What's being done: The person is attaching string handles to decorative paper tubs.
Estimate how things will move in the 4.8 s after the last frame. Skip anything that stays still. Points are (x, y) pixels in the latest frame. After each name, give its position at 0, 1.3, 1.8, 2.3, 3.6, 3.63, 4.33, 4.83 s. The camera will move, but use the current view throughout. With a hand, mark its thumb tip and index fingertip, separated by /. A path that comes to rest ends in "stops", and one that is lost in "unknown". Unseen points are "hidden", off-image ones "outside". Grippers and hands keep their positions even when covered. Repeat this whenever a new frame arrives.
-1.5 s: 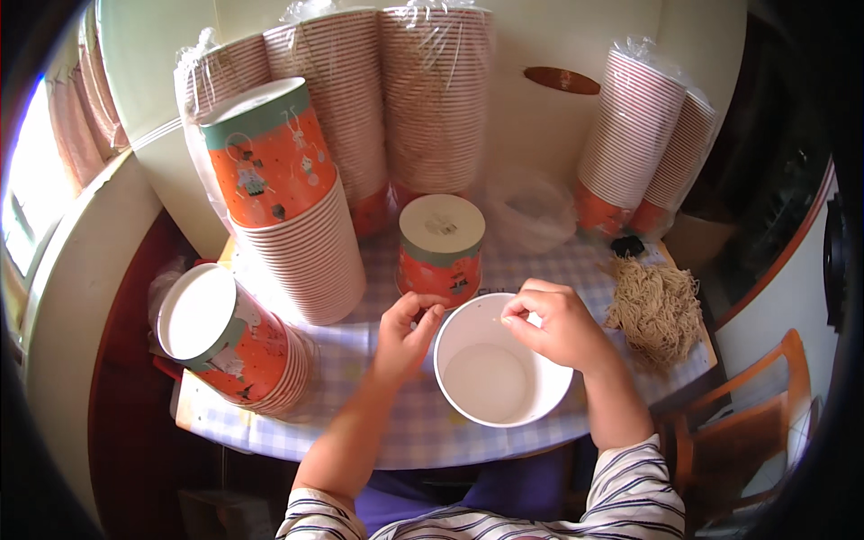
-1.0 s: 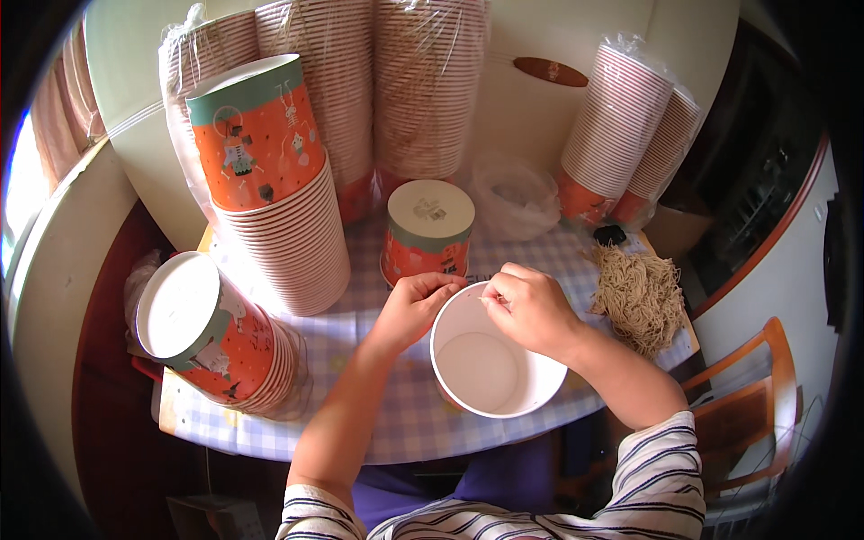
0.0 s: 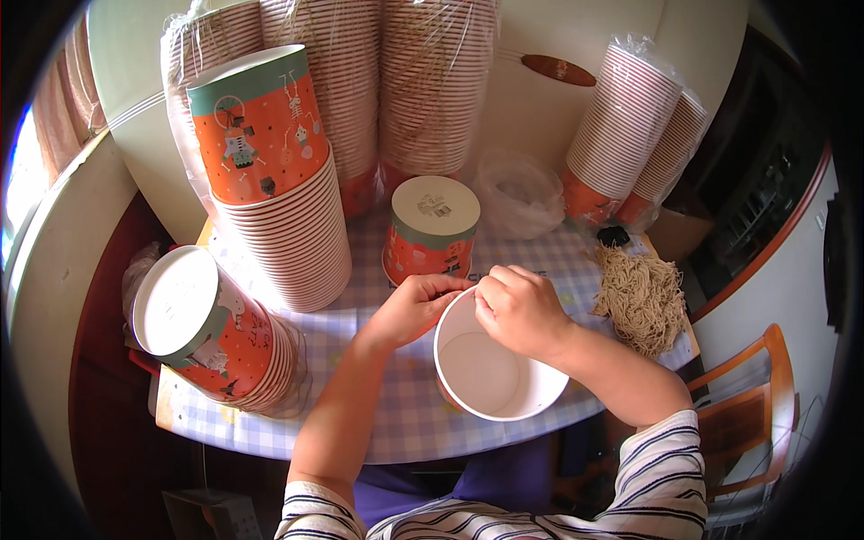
open orange paper tub with white interior: (499, 354) (493, 297) (493, 290) stops
short stack of upside-down orange tubs: (215, 331) (215, 331) (215, 331) (215, 331) (256, 324) (255, 324) (252, 333) (225, 327)
left hand: (466, 291)/(475, 290) (428, 358)/(437, 365) (465, 367)/(465, 368) (473, 370)/(473, 369) (255, 383)/(224, 359) (259, 385)/(223, 361) (255, 373)/(204, 314) (224, 370)/(188, 314)
right hand: (482, 298)/(491, 299) (525, 353)/(526, 350) (472, 373)/(477, 368) (480, 360)/(481, 357) (478, 363)/(481, 362) (477, 364)/(480, 362) (475, 367)/(479, 366) (476, 371)/(479, 372)

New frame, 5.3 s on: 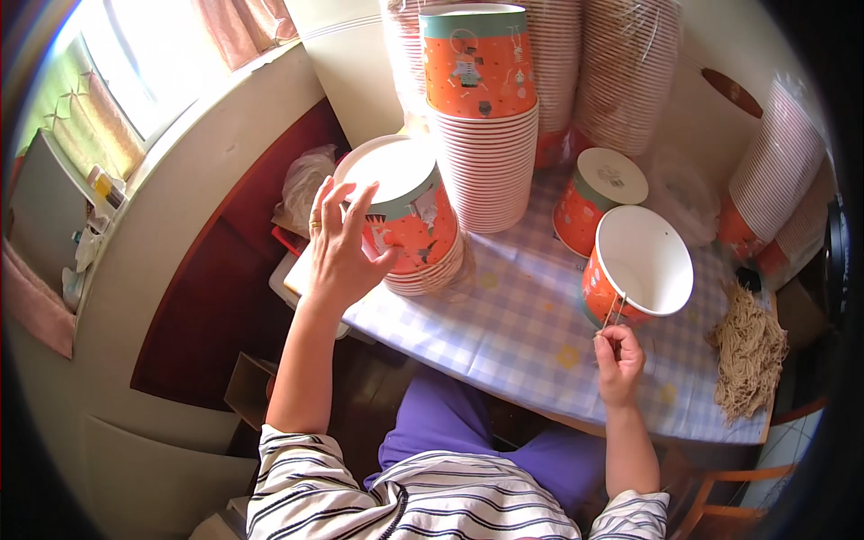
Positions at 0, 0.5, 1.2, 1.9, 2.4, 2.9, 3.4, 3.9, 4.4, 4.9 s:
left hand: (389, 246)/(376, 184) (492, 376)/(503, 366) (538, 377)/(543, 371) (599, 319)/(601, 320) (599, 324)/(601, 324) (599, 320)/(602, 326) (596, 314)/(597, 321) (593, 331)/(599, 331) (599, 326)/(605, 330) (601, 327)/(606, 317)
right hand: (597, 337)/(599, 339) (598, 338)/(602, 339) (599, 335)/(601, 336) (602, 340)/(608, 336) (597, 349)/(602, 344) (598, 345)/(603, 342) (592, 356)/(596, 353) (593, 347)/(599, 345) (592, 354)/(586, 352) (602, 355)/(601, 350)

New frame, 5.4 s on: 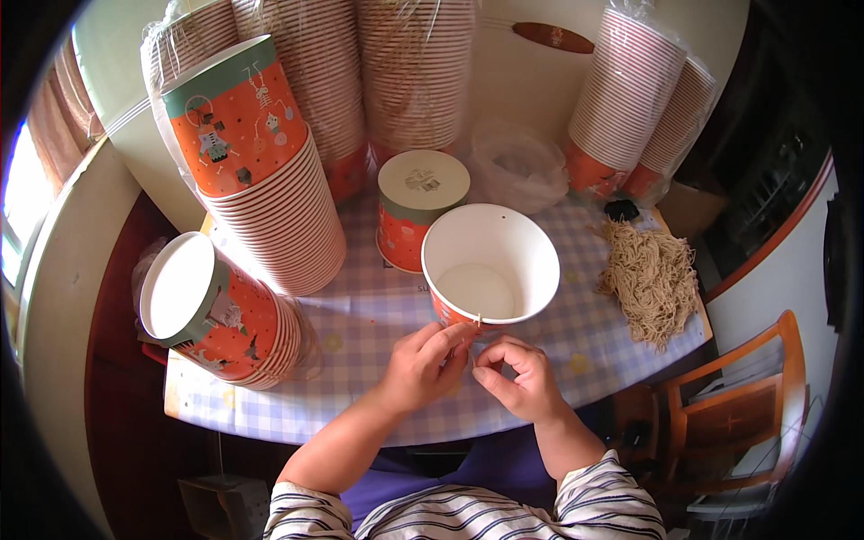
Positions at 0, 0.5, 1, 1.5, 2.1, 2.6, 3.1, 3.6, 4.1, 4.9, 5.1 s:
open orange paper tub with white interior: (490, 267) (478, 269) (481, 273) (474, 264) (469, 266) stops
beige string handle: (477, 328) (473, 335) (468, 340) (463, 331) (464, 331) (464, 334) (467, 331) (465, 334) stops
left hand: (462, 344)/(469, 323) (461, 349)/(466, 337) (455, 352)/(463, 340) (463, 338)/(464, 339) (469, 340)/(469, 345) (470, 345)/(471, 342) (462, 348)/(463, 333) (455, 354)/(457, 345) (457, 355)/(458, 341) (456, 359)/(450, 355) (447, 352)/(442, 352)
right hand: (477, 369)/(480, 365) (482, 352)/(485, 344) (479, 357)/(484, 350) (477, 332)/(479, 327) (476, 335)/(471, 327) (483, 330)/(474, 333) (482, 334)/(471, 333) (480, 339)/(469, 336) (474, 343)/(463, 336) (464, 338)/(455, 334) (473, 337)/(468, 337)

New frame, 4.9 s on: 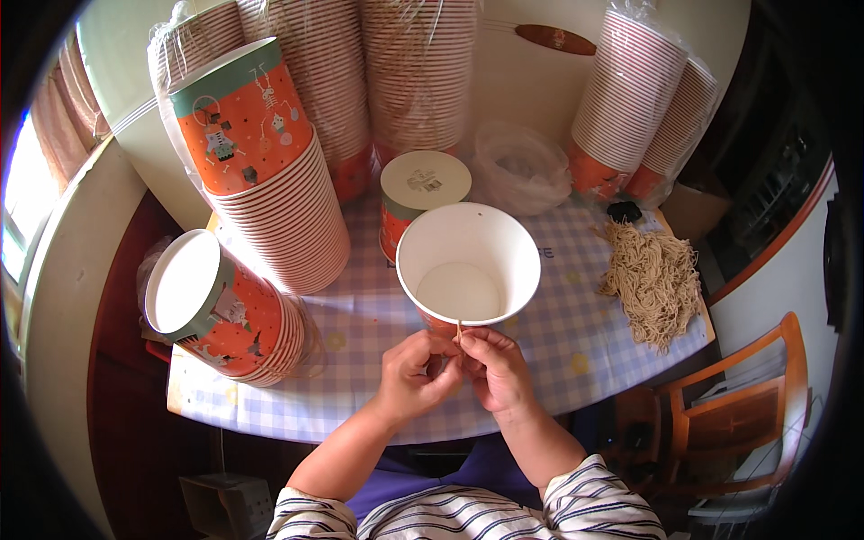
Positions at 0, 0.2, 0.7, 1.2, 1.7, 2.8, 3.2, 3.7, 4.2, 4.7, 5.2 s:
open orange paper tub with white interior: (467, 269) (470, 266) (477, 267) (476, 268) (474, 268) (473, 268) (473, 267) (481, 269) (490, 278) stops
beige string handle: (459, 333) (461, 334) (465, 334) (462, 336) (465, 335) (472, 335) (480, 329) (491, 332) (498, 344) (500, 349) (495, 351)
tall plastic-wrapped stack of tubs: (420, 76) (420, 76) (420, 76) (420, 76) (420, 76) (420, 76) (420, 76) (420, 76) (421, 54) (470, 70) (462, 60)
left hand: (458, 358)/(452, 354) (449, 351)/(444, 350) (464, 355)/(460, 326) (455, 343)/(453, 342) (457, 347)/(457, 339) (457, 351)/(456, 353) (470, 350)/(471, 348) (482, 347)/(484, 341) (486, 359)/(490, 350) stops
right hand: (466, 337)/(458, 332) (475, 336)/(471, 336) (477, 338)/(473, 336) (485, 337)/(481, 334) (486, 340)/(483, 330) (478, 337)/(478, 333) (481, 335)/(483, 330) (520, 111)/(529, 93) outside outside outside

